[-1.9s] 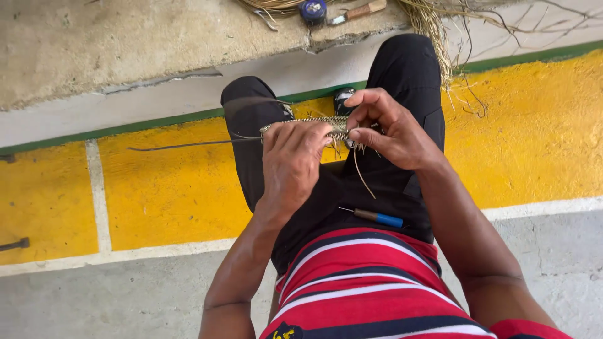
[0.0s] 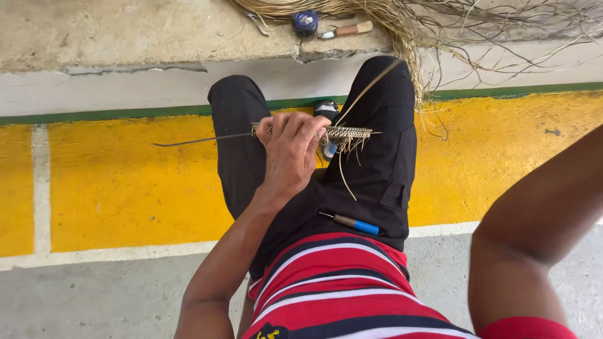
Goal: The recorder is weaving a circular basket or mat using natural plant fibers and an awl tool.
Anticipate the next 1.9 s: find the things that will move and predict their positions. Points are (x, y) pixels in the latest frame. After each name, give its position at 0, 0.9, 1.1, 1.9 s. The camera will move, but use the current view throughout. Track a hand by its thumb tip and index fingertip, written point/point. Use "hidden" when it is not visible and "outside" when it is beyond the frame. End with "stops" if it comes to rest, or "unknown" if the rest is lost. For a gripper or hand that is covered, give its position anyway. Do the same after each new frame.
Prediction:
long pale weaving strand: (375, 82) (391, 63) (380, 67) (406, 177)
left hand: (324, 133)/(327, 123) (327, 152)/(333, 132) (326, 151)/(333, 131) (322, 161)/(337, 144)
right hand: (559, 83)/(572, 60) (341, 151)/(343, 146) (338, 151)/(341, 145) (336, 146)/(324, 138)

